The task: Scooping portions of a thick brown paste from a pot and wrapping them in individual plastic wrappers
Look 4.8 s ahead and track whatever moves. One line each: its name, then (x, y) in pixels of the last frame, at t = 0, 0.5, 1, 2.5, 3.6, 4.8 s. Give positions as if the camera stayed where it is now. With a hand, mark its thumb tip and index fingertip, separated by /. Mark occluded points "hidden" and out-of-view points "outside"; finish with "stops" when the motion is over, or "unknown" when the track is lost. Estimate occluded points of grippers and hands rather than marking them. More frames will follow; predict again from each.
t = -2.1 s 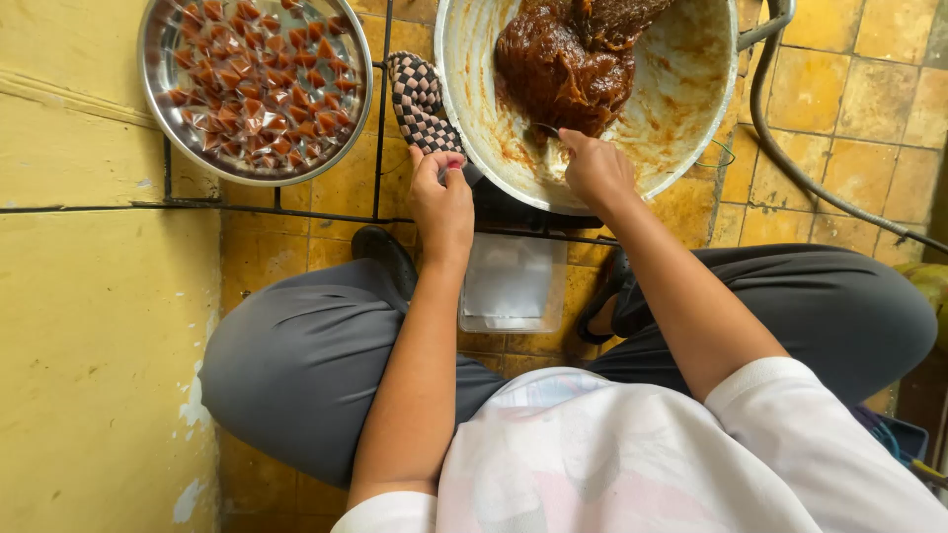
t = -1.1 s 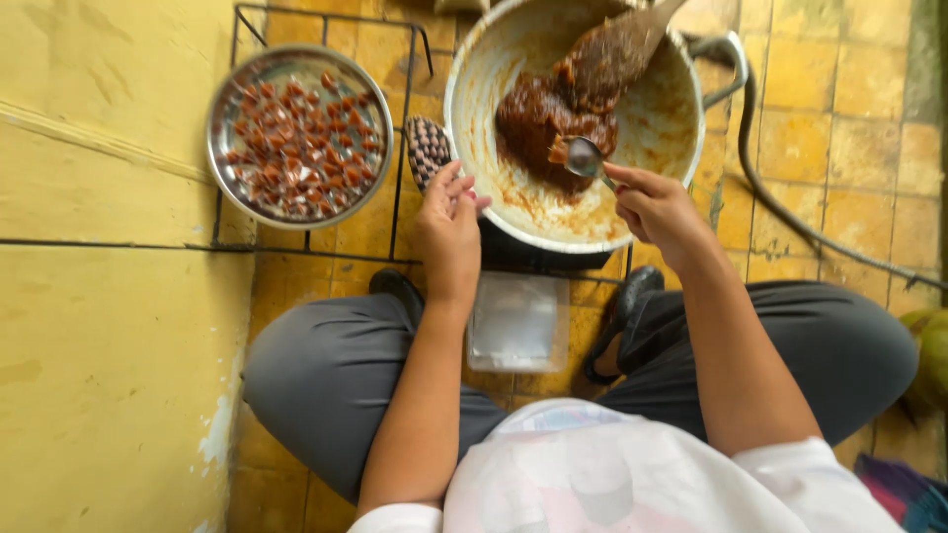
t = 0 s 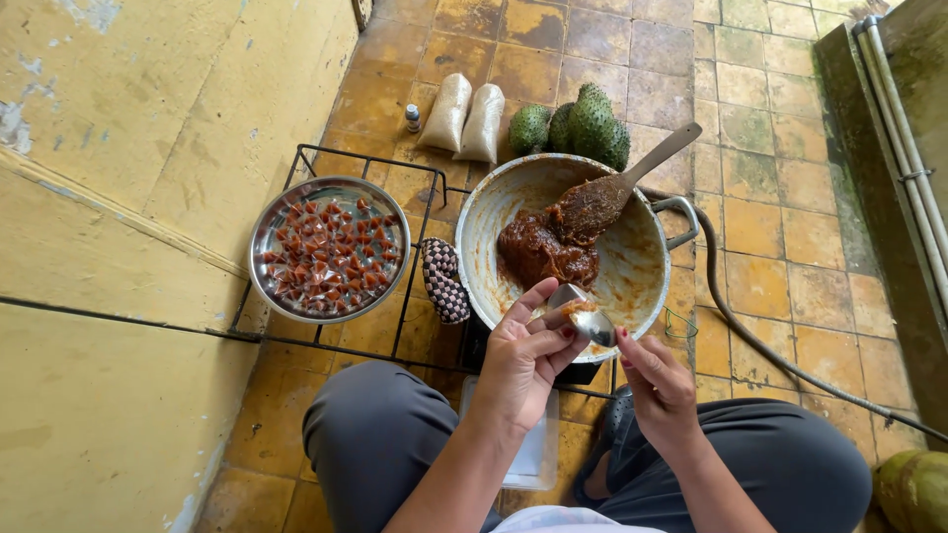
small metal spoon: (604, 333) (608, 336) (659, 274) hidden hidden hidden
clear plastic wrapper for brown paste: (563, 308) (556, 312) (551, 303) (596, 334) (608, 363) (597, 363)
left hand: (571, 334)/(555, 286) (564, 339)/(551, 289) (551, 327)/(534, 285) (574, 338)/(581, 311) (599, 377)/(605, 344) (580, 351)/(596, 330)
right hand: (621, 362)/(622, 335) (618, 361)/(618, 335) (668, 331)/(669, 293) (631, 333)/(600, 305) (637, 372)/(593, 300) (618, 353)/(618, 358)

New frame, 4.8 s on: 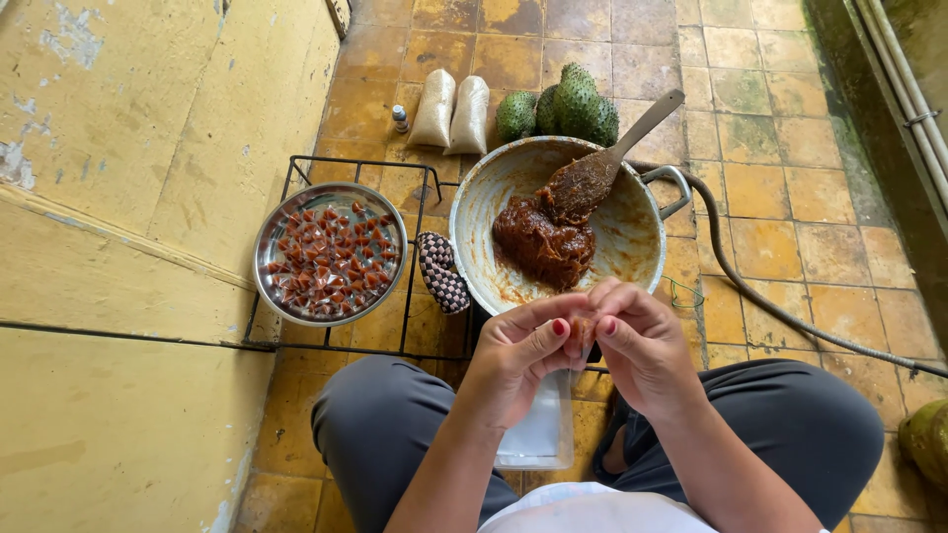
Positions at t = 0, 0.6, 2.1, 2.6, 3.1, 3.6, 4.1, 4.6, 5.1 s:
small metal spoon: hidden hidden hidden hidden hidden (630, 188) (581, 299) stops
clear plastic wrapper for brown paste: (582, 333) (588, 343) (587, 326) (593, 325) (595, 327) (592, 328) (599, 329) (600, 330) (566, 295)
left hand: (565, 323)/(580, 302) (577, 325)/(578, 326) (579, 328)/(577, 314) (590, 345)/(583, 335) (575, 328)/(583, 306) (588, 347)/(583, 323) (598, 359)/(592, 350) (598, 356)/(593, 352) (545, 295)/(557, 286)
right hand: (601, 321)/(602, 326) (607, 316)/(599, 329) (597, 334)/(592, 315) (606, 344)/(606, 331) (636, 315)/(603, 285) (623, 337)/(616, 331) (617, 354)/(612, 345) (614, 351)/(612, 346) (613, 307)/(603, 285)

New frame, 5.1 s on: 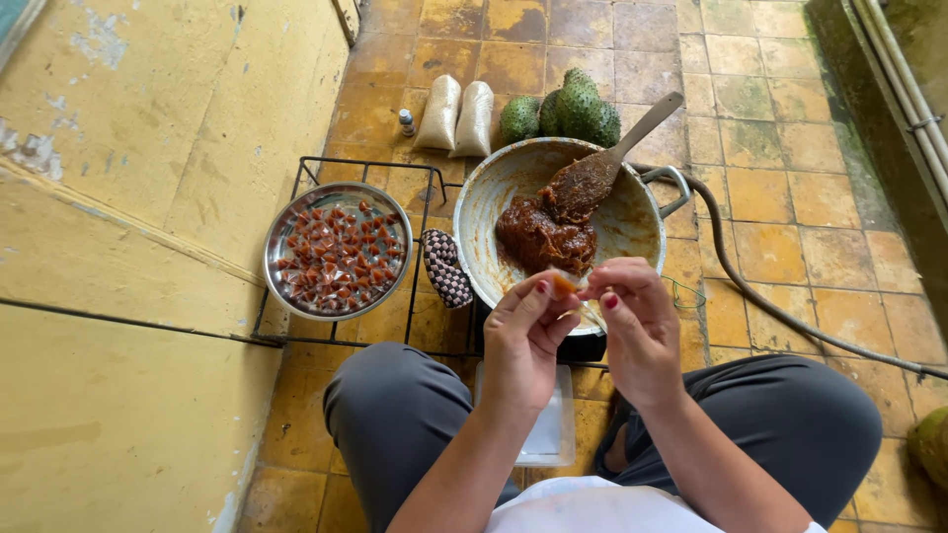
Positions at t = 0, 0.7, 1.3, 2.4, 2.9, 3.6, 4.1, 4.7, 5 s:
clear plastic wrapper for brown paste: (563, 284) (543, 280) (546, 281) hidden hidden hidden hidden hidden hidden
left hand: (543, 286)/(555, 277) (537, 282)/(538, 267) (541, 287)/(540, 264) (302, 257)/(280, 247) (464, 292)/(469, 275) (459, 275)/(467, 268) (516, 335)/(504, 303) (518, 320)/(514, 333) (522, 312)/(524, 331)
right hand: (608, 294)/(599, 274) (557, 281)/(556, 277) (574, 287)/(563, 277) (566, 328)/(554, 329) (533, 443)/(513, 442) (522, 427)/(517, 421) (523, 348)/(524, 347) (528, 346)/(526, 334) (539, 329)/(538, 343)

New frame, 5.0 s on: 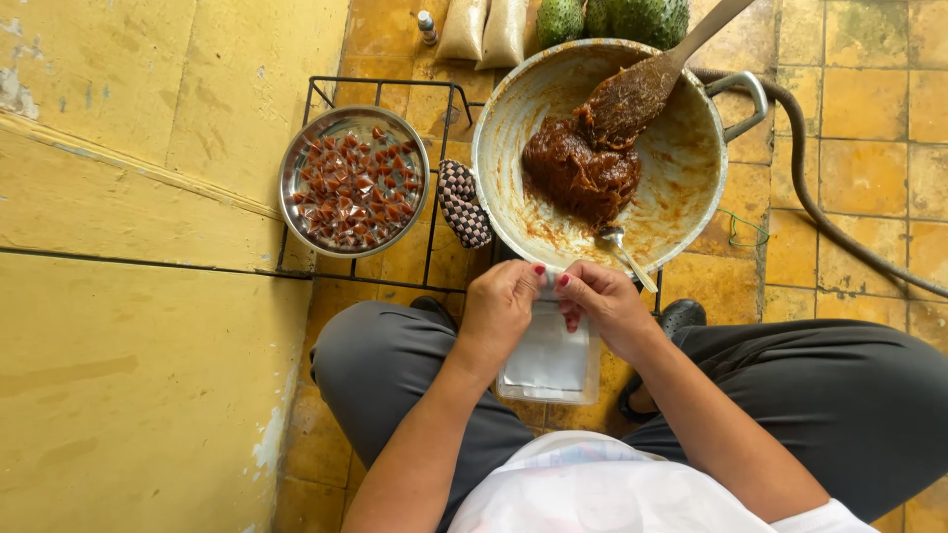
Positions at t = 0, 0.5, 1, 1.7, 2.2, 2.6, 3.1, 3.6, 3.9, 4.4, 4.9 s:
small metal spoon: (627, 255) (627, 255) (612, 237) (530, 179) (520, 172) (530, 184) (533, 175) (532, 179) (534, 195) (541, 186) (526, 187)
clear plastic wrapper for brown paste: (548, 286) (492, 269) (466, 220) (438, 218) hidden hidden hidden hidden hidden hidden hidden
left hand: (539, 264)/(542, 284) (470, 249)/(485, 239) (471, 207)/(447, 161) (423, 199)/(428, 181) (458, 237)/(459, 246) (459, 237)/(460, 237) stops
right hand: (561, 279)/(560, 294) (559, 342)/(549, 332) (617, 261)/(626, 251) (560, 198)/(547, 181) (564, 196)/(538, 169) (560, 193)/(547, 186) (556, 191)/(548, 182) (555, 196)/(546, 185) (561, 204)/(549, 199) (558, 201)/(548, 193) (550, 204)/(539, 197)

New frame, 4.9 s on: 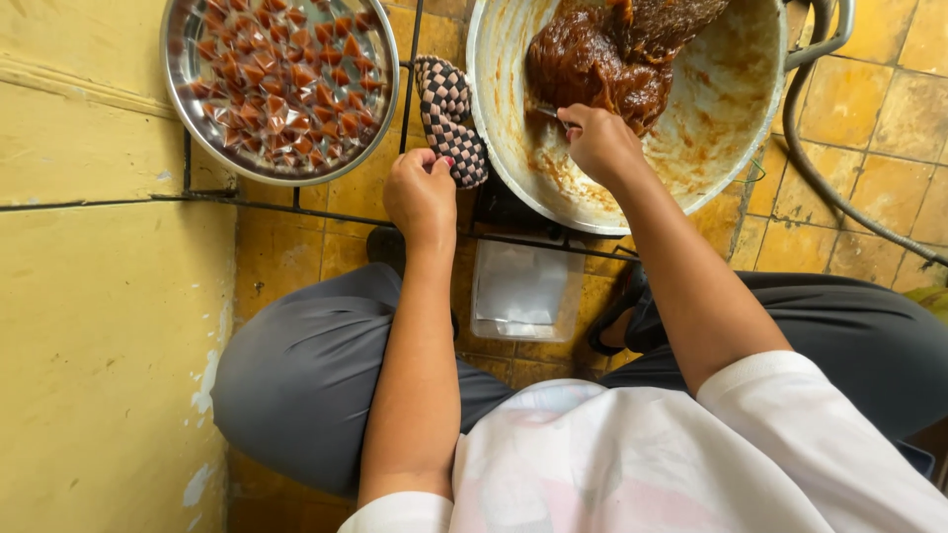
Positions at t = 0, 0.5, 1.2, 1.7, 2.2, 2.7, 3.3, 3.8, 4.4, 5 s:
small metal spoon: (545, 111) (556, 125) (568, 133) (578, 155) (651, 114) (692, 168) (679, 218) (677, 224) (654, 161) (682, 195)
clear plastic wrapper for brown paste: hidden hidden hidden hidden hidden (633, 217) (641, 223) (634, 216) (630, 208) (655, 265)
left hand: (443, 162)/(436, 164) (444, 163)/(436, 165) (443, 161)/(436, 164) (441, 161)/(436, 162) (504, 168)/(518, 145) (628, 240)/(632, 162) (640, 269)/(614, 171) (627, 258)/(606, 170) (609, 249)/(588, 173) (629, 253)/(635, 233)
right hand: (569, 135)/(553, 122) (578, 145)/(562, 133) (598, 152)/(581, 136) (611, 170)/(588, 158) (681, 178)/(671, 120) (716, 251)/(729, 203) (697, 261)/(711, 242) (689, 255)/(701, 234) (682, 198)/(665, 187) (689, 272)/(683, 239)

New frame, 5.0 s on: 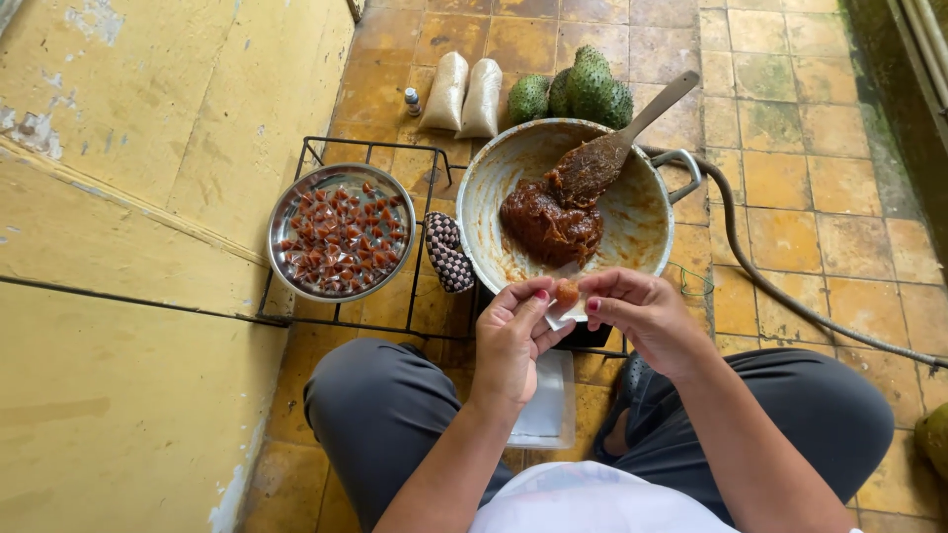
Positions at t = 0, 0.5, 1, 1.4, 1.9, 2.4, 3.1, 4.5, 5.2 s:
clear plastic wrapper for brown paste: (566, 302) (595, 314) (612, 325) (653, 339) (671, 373) (652, 374) (627, 376) (612, 325) (633, 315)
left hand: (542, 291)/(546, 281) (570, 316)/(576, 285) (625, 344)/(615, 307) (656, 361)/(645, 330) (665, 391)/(668, 358) (650, 385)/(646, 346) (614, 349)/(615, 349) (601, 335)/(602, 316) (626, 338)/(625, 325)
right hand: (590, 305)/(583, 286) (624, 312)/(596, 291) (646, 351)/(650, 334) (676, 352)/(683, 351) (695, 374)/(645, 301) (690, 366)/(672, 314) (651, 346)/(640, 354) (629, 340)/(630, 322) (645, 338)/(649, 332)

